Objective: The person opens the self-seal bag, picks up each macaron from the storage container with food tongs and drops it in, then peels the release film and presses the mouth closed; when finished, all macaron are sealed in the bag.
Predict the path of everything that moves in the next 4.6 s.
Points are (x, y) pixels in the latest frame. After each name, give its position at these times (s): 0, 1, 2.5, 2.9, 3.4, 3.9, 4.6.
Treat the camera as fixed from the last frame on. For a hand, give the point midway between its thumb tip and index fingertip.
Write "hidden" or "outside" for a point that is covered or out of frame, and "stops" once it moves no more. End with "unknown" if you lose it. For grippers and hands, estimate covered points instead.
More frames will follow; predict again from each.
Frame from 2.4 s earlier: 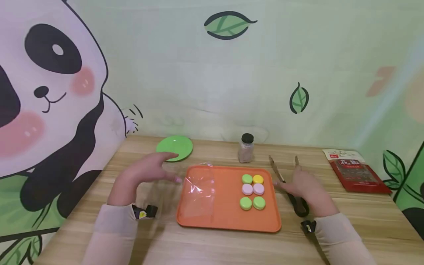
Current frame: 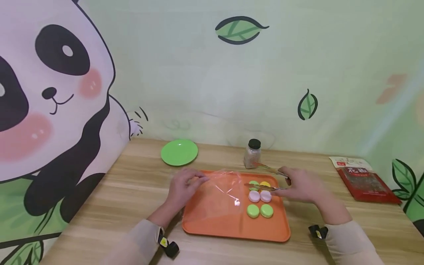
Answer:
metal food tongs: (276, 182) (276, 182) (252, 183) (244, 187) (233, 191) (224, 193) (228, 192)
green macaron: (254, 185) (256, 178) (231, 182) (223, 188) (211, 192) (203, 194) (202, 197)
right hand: (267, 179) (269, 184) (257, 187) (246, 191) (238, 193) (229, 194) (232, 193)

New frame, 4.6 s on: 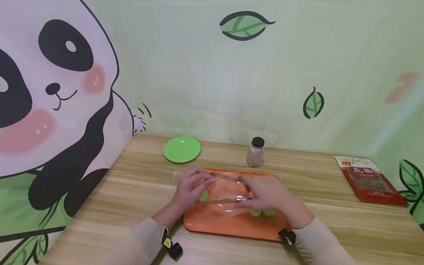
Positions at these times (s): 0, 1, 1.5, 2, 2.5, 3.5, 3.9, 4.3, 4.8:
metal food tongs: (231, 190) (293, 184) (290, 186) (290, 186) (290, 187) (290, 186) (289, 185) (288, 184) (269, 192)
yellow macaron: (268, 184) (268, 184) (268, 184) (268, 184) (271, 183) (271, 178) (271, 177) (270, 175) (249, 186)
right hand: (234, 192) (285, 187) (283, 189) (282, 188) (281, 189) (281, 188) (281, 189) (279, 186) (264, 194)

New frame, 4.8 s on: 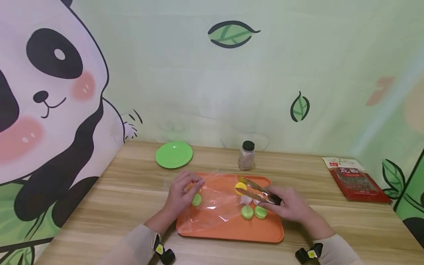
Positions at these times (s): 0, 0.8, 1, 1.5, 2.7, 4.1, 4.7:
metal food tongs: (260, 194) (257, 193) (257, 193) (252, 199) (231, 195) (283, 192) (282, 192)
yellow macaron: (240, 188) (238, 186) (237, 187) (232, 193) (220, 203) stops
right hand: (256, 196) (254, 196) (254, 196) (250, 201) (234, 198) (272, 191) (273, 192)

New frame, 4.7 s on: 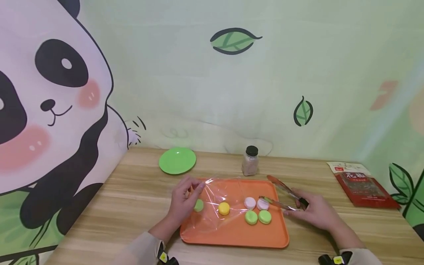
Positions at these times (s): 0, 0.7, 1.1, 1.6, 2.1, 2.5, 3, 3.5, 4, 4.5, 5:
metal food tongs: (287, 197) (286, 198) (283, 205) (284, 200) (284, 199) (283, 201) (287, 203) (289, 197) (280, 200) (268, 201) (243, 195)
pink macaron: (263, 204) (263, 204) (263, 204) (265, 194) (261, 200) (261, 200) (261, 200) (264, 188) (257, 192) (244, 195) (221, 195)
right hand: (278, 197) (278, 200) (276, 204) (277, 198) (277, 199) (275, 200) (279, 200) (280, 195) (274, 198) (263, 200) (242, 196)

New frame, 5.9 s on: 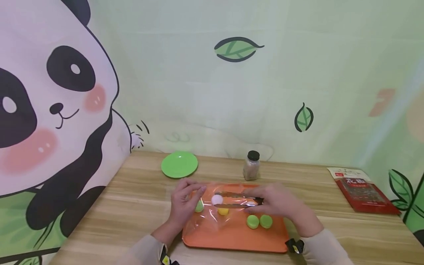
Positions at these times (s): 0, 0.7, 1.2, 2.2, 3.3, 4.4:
metal food tongs: (239, 200) (229, 200) (230, 199) (235, 198) (250, 184) (271, 204)
pink macaron: (217, 199) (208, 222) stops
right hand: (238, 199) (229, 199) (230, 197) (234, 196) (246, 185) (266, 203)

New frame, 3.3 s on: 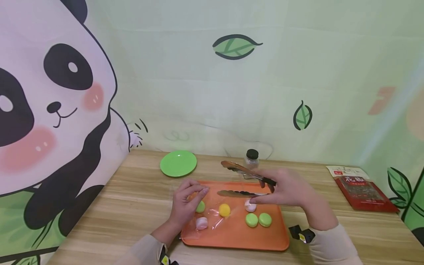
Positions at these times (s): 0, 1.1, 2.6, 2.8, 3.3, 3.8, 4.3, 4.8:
metal food tongs: (249, 183) (270, 202) (271, 197) (272, 196) (274, 193) (262, 193) (248, 195) (254, 194)
pink macaron: (250, 205) (250, 205) (254, 191) (255, 190) (255, 185) (242, 187) (227, 193) (235, 195)
right hand: (244, 184) (265, 202) (265, 196) (265, 195) (266, 191) (256, 194) (243, 194) (251, 196)

